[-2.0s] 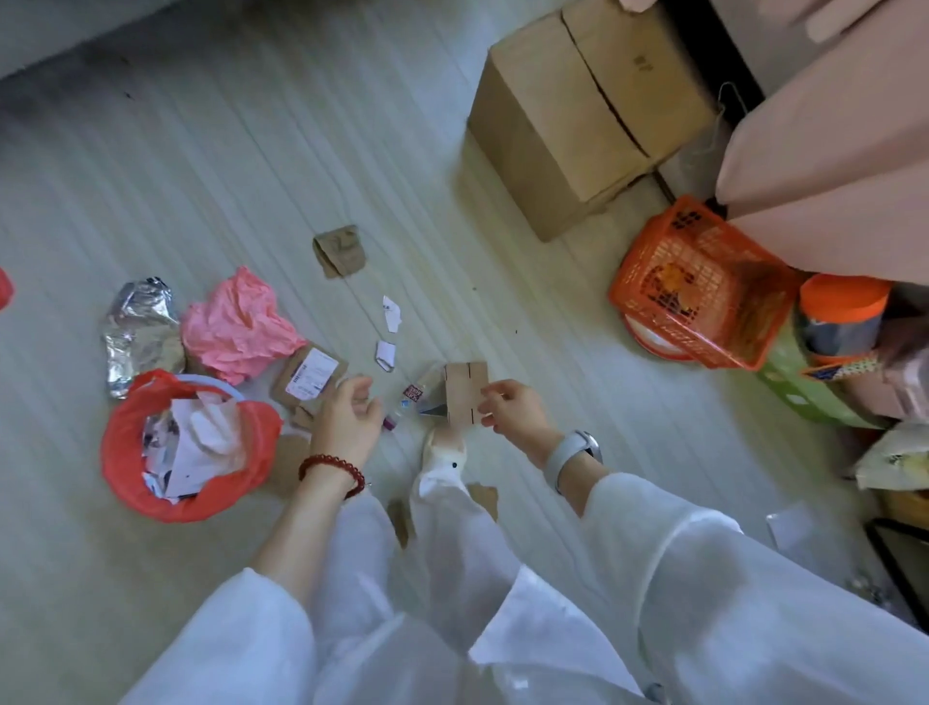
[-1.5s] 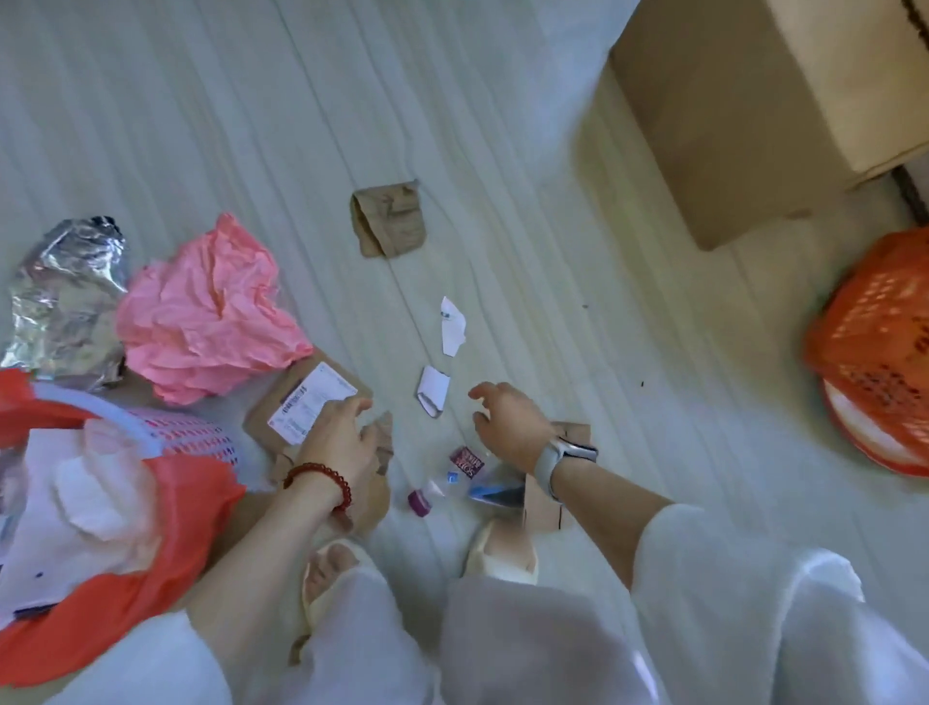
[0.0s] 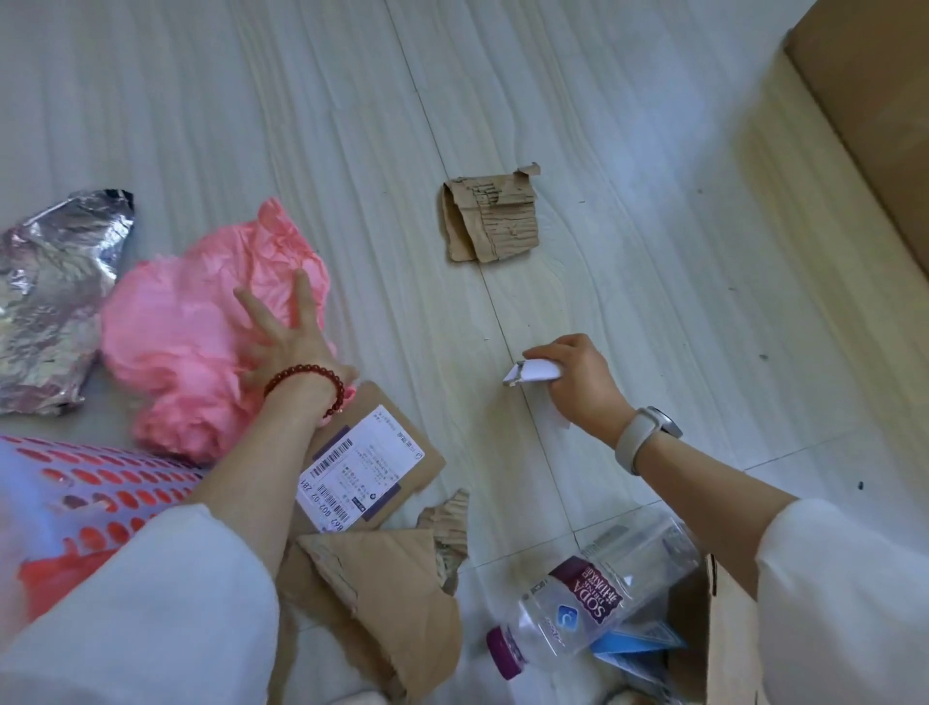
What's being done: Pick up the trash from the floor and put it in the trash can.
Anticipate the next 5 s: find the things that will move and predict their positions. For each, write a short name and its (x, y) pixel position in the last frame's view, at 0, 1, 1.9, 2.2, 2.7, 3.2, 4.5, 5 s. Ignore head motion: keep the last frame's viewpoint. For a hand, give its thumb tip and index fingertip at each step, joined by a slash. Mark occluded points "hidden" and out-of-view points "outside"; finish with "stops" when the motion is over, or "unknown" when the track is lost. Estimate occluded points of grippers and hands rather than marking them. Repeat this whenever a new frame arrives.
crumpled pink plastic bag: (211, 331) hidden outside outside (6, 589) outside stops
folded white paper scrap: (531, 372) hidden outside (57, 533) (77, 526) (26, 536) stops
white and blue clothing tags: (636, 644) hidden hidden hidden hidden hidden (486, 675) outside

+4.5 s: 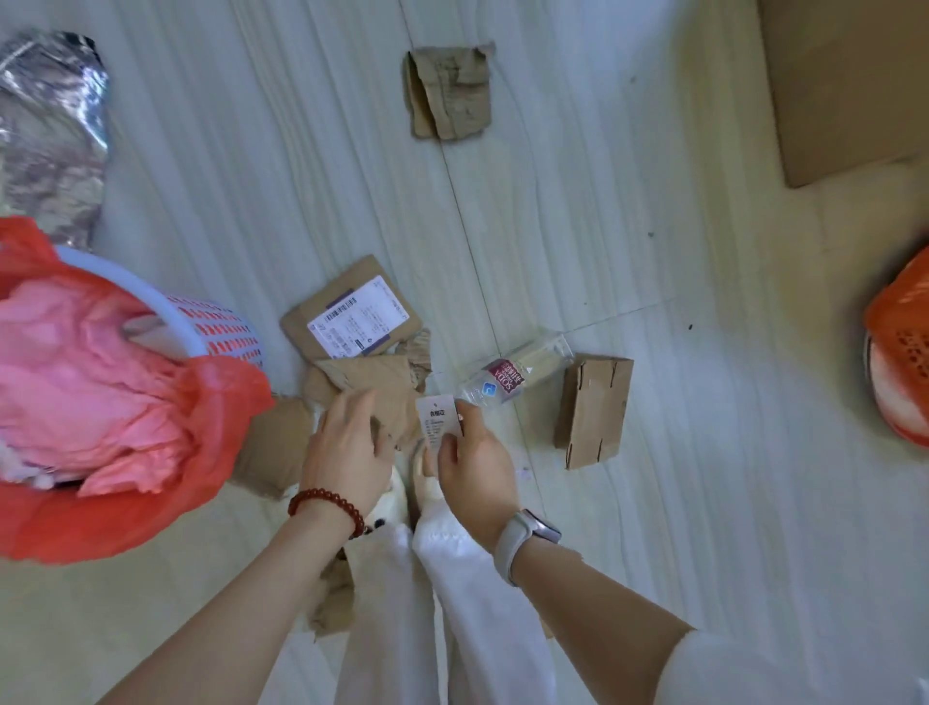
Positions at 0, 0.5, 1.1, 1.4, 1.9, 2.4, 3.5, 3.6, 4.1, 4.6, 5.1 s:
silver and black foil wrapper: (51, 134) (51, 134) (51, 134) (51, 134) (51, 134) (51, 134) (51, 134) (51, 134) outside outside outside
white and blue clothing tags: (438, 419) (102, 367) (158, 357) stops
tiny white scrap: hidden (436, 512) (501, 481) (417, 499) outside hidden hidden hidden hidden hidden hidden
left hand: (383, 427)/(379, 389) (70, 462)/(20, 410) (377, 485)/(369, 439) (377, 483)/(364, 439) (172, 559)/(159, 492) unknown
right hand: (454, 432)/(452, 399) (141, 398)/(147, 364) (509, 485)/(520, 459) (503, 470)/(501, 462) (123, 453)/(114, 437) unknown

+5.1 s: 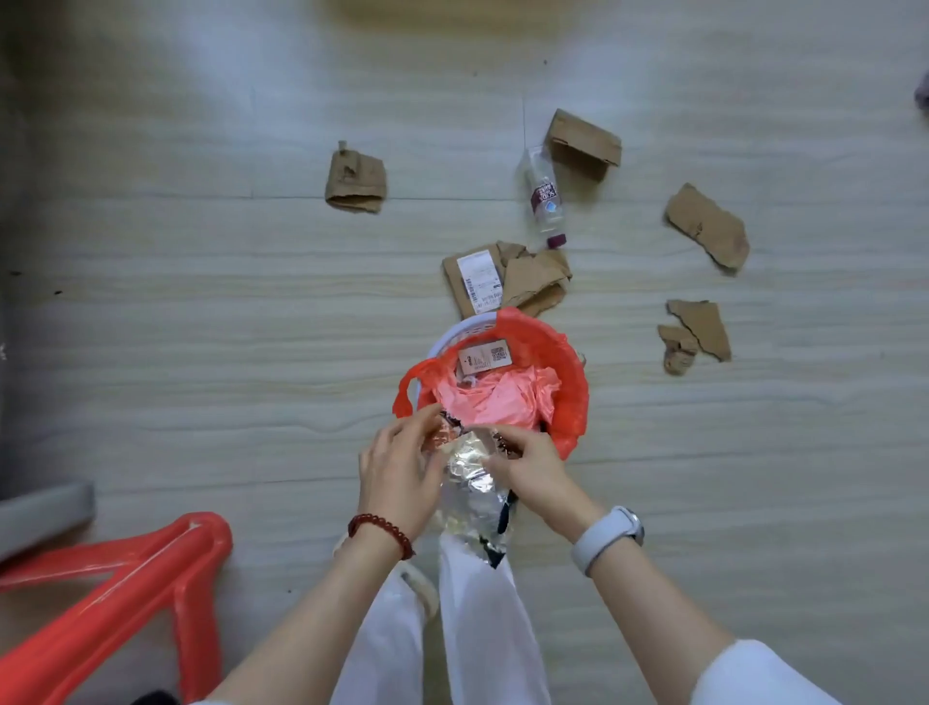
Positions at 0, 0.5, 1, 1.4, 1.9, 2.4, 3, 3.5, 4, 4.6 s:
silver and black foil wrapper: (473, 483) (483, 382) (475, 375) (488, 410) stops
left hand: (443, 444)/(442, 401) (444, 382)/(436, 340) (443, 379)/(437, 337) (496, 350)/(486, 311) (822, 319)/(780, 286) outside outside outside outside outside
right hand: (486, 459)/(468, 420) (490, 423)/(468, 382) (475, 405)/(473, 371) (532, 394)/(534, 370) outside/(916, 372) outside outside outside outside outside

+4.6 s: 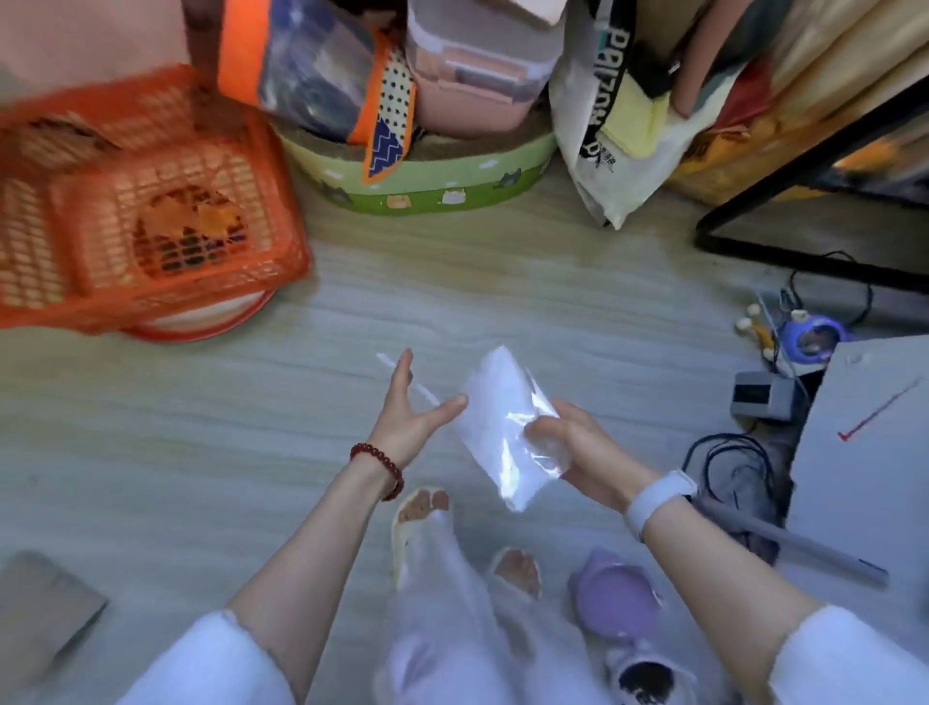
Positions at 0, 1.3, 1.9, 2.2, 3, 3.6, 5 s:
silver and black foil wrapper: outside outside outside outside outside outside (287, 599)
clear plastic pouch: (505, 424) hidden hidden outside outside outside outside

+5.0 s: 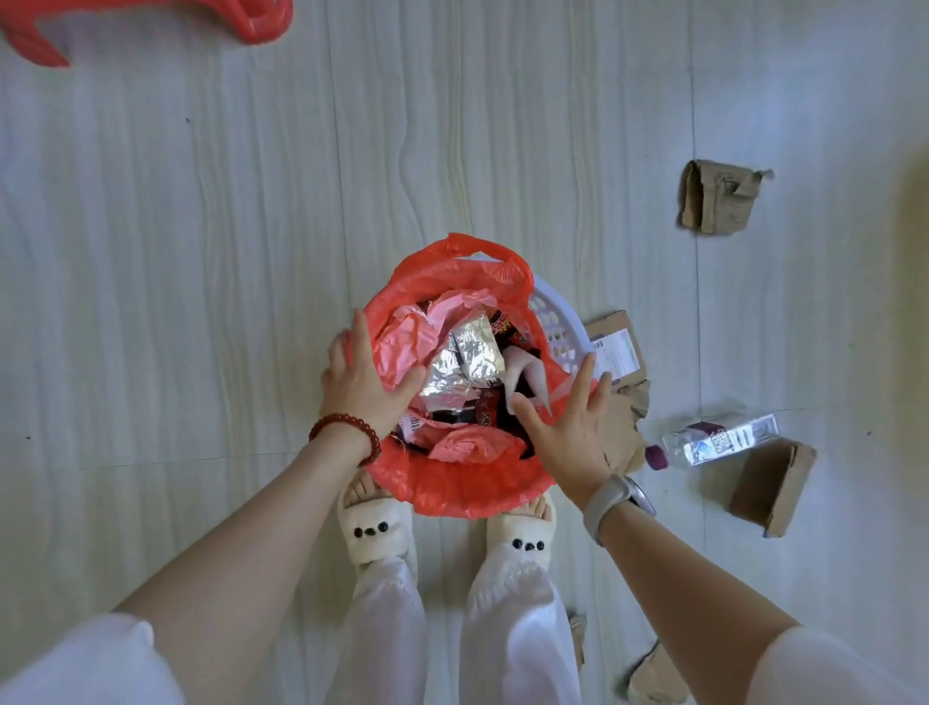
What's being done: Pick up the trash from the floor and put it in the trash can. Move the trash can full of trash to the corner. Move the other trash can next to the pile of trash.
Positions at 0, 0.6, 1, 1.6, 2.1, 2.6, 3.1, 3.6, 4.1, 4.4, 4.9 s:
left hand: (422, 366)/(356, 304) (399, 425)/(308, 339) (273, 588)/(52, 513) unknown
right hand: (504, 390)/(570, 352) (496, 386)/(575, 331) (517, 458)/(554, 352) unknown

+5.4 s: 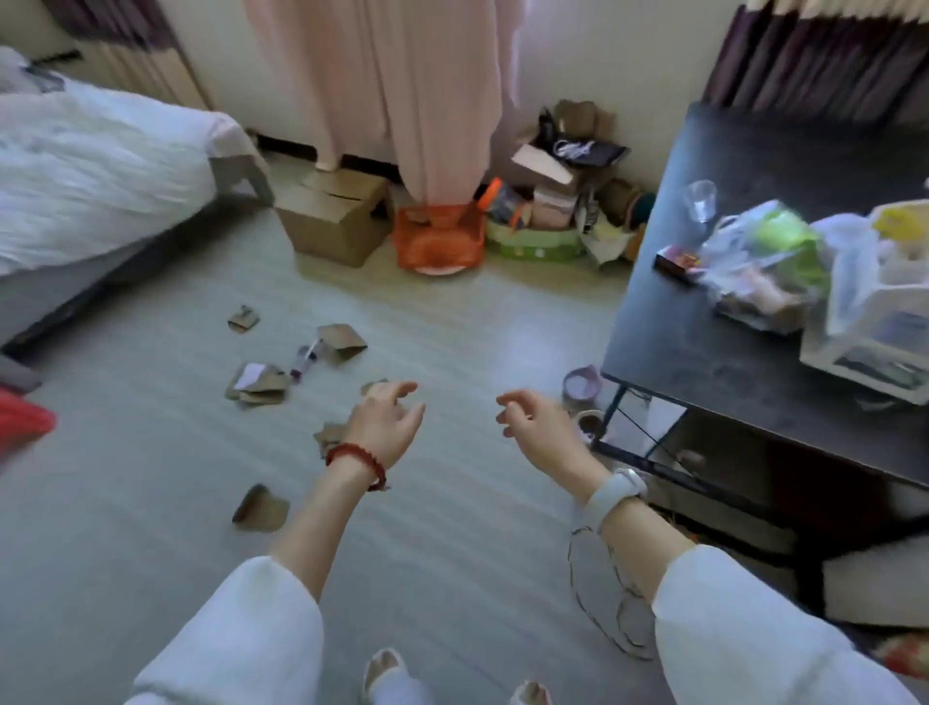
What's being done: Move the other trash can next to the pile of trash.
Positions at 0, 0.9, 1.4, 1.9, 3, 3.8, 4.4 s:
blue trash can with red liner: outside outside outside outside outside outside (114, 314)
left hand: (420, 401)/(415, 383) outside outside outside outside outside (57, 270)/(65, 267)
right hand: (510, 408)/(494, 405) outside outside outside outside outside (111, 284)/(132, 274)

